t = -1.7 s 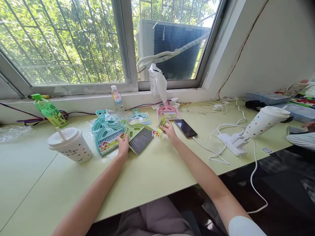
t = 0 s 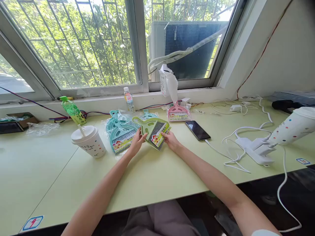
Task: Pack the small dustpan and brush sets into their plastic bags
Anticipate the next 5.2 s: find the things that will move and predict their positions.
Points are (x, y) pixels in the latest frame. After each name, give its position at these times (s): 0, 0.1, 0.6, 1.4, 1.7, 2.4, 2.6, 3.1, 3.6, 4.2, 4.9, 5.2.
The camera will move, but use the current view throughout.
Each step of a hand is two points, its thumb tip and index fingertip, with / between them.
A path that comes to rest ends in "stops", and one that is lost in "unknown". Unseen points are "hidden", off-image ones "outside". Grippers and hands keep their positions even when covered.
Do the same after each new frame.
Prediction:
green dustpan and brush set: (155, 130) (157, 128) (160, 127) (168, 124) (165, 126) (161, 129) (154, 134) (155, 136) (149, 140) (152, 137) (157, 130) (156, 132)
colorful paper label card: (160, 134) (163, 132) (165, 131) (172, 128) (169, 129) (166, 132) (160, 136) (160, 138) (156, 141) (156, 140) (162, 134) (161, 134)
clear plastic bag: hidden hidden (134, 124) (129, 137) (131, 145) (129, 139) (126, 138) (128, 137) (129, 131) (134, 127) (130, 123) (131, 124)
left hand: (147, 134)/(146, 127) (138, 128)/(143, 126) (138, 121)/(138, 124) (122, 121)/(124, 126) (144, 135)/(141, 130) (132, 136)/(132, 129) (131, 135)/(129, 130) (127, 135)/(128, 137) (130, 131)/(131, 130) (139, 132)/(141, 130) (124, 126)/(109, 123) (125, 126)/(118, 123)
right hand: (159, 133)/(161, 131) (162, 131)/(164, 130) (165, 128)/(168, 127) (171, 127)/(175, 126) (169, 128)/(172, 126) (165, 130)/(168, 128) (159, 134)/(162, 131) (160, 135)/(162, 131) (155, 139)/(157, 134) (156, 137)/(159, 134) (161, 132)/(163, 131) (161, 132)/(163, 131)

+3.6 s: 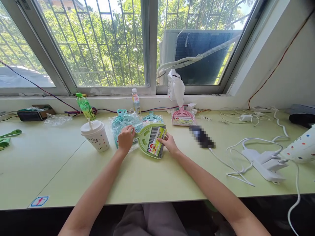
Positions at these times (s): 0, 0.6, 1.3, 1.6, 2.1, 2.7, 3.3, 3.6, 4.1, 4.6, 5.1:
green dustpan and brush set: (151, 140) (154, 137) (159, 131) (158, 133) (156, 136) (161, 130) (160, 131) (161, 132) (161, 132) (162, 133) (160, 131)
colorful paper label card: (157, 142) (158, 140) (164, 136) (163, 135) (162, 138) (165, 135) (163, 136) stops
clear plastic bag: (133, 129) (138, 126) (134, 121) (135, 123) (142, 125) (148, 118) (153, 121) (155, 122) (157, 123) (158, 125) (158, 127)
left hand: (134, 129)/(135, 129) (142, 131)/(144, 130) (129, 124)/(115, 119) (130, 124)/(124, 120) (136, 127)/(135, 122) (139, 126)/(135, 119) (158, 141)/(156, 134) (160, 142)/(158, 137) (159, 142)/(157, 134) (160, 140)/(158, 138) (158, 140)/(156, 137)
right hand: (157, 139)/(160, 135) (158, 137)/(162, 135) (163, 133)/(166, 133) (163, 133)/(166, 133) (161, 136)/(163, 134) (165, 133)/(167, 132) (163, 134)/(166, 134) (163, 134)/(167, 132) (168, 131)/(169, 131) stops

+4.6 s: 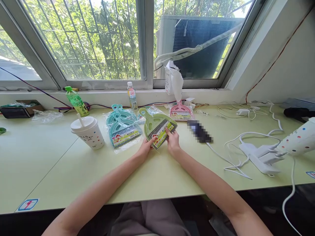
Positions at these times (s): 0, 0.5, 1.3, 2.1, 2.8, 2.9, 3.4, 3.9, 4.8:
green dustpan and brush set: (159, 128) (157, 127) (154, 126) (153, 125) (156, 120) (156, 122) (155, 123) (154, 123) (150, 122)
colorful paper label card: (162, 134) (160, 132) (157, 131) (156, 130) (159, 125) (158, 126) (157, 128) (156, 128) (151, 126)
clear plastic bag: (156, 121) (156, 122) (153, 122) (152, 123) (156, 120) (156, 122) (155, 123) (154, 123) (150, 125)
left hand: (157, 136)/(156, 134) (155, 136)/(153, 132) (153, 133)/(150, 130) (152, 133)/(150, 130) (153, 133)/(153, 127) (151, 132)/(149, 125) (152, 133)/(149, 128) (152, 133)/(148, 128) (145, 132)/(142, 127)
right hand: (165, 128)/(168, 127) (166, 127)/(166, 127) (160, 130)/(162, 127) (159, 132)/(161, 126) (162, 129)/(165, 124) (161, 130)/(164, 125) (159, 132)/(163, 127) (159, 132)/(162, 127) (162, 128)/(160, 130)

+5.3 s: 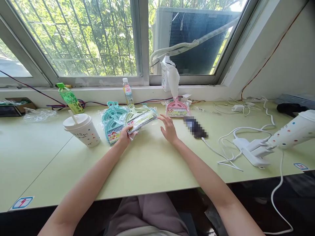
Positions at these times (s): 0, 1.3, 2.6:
green dustpan and brush set: (140, 119) (147, 122) (147, 122)
colorful paper label card: (143, 123) (148, 126) (148, 129)
clear plastic bag: (141, 120) (147, 123) (147, 123)
left hand: (133, 127)/(132, 125) (140, 132)/(138, 131) (141, 129)/(138, 124)
right hand: (160, 125)/(157, 118) (162, 122)/(161, 124) (158, 126)/(162, 118)

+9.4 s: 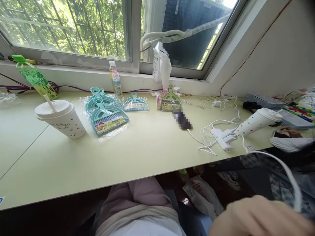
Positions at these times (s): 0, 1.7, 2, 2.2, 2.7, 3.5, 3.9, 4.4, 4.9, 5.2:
bagged teal dustpan and brush set: (108, 119) (108, 119) (108, 119) (108, 119) (108, 119) (110, 118) (125, 124) (132, 131) (129, 121) (124, 118)

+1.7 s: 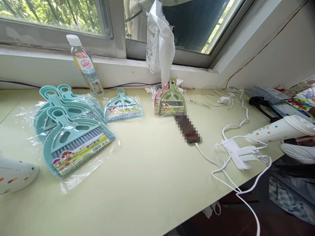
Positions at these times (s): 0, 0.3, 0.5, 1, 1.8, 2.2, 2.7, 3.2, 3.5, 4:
bagged teal dustpan and brush set: (78, 143) (78, 143) (78, 143) (78, 143) (83, 139) (109, 142) (120, 152) (114, 144) (106, 139) (118, 136)

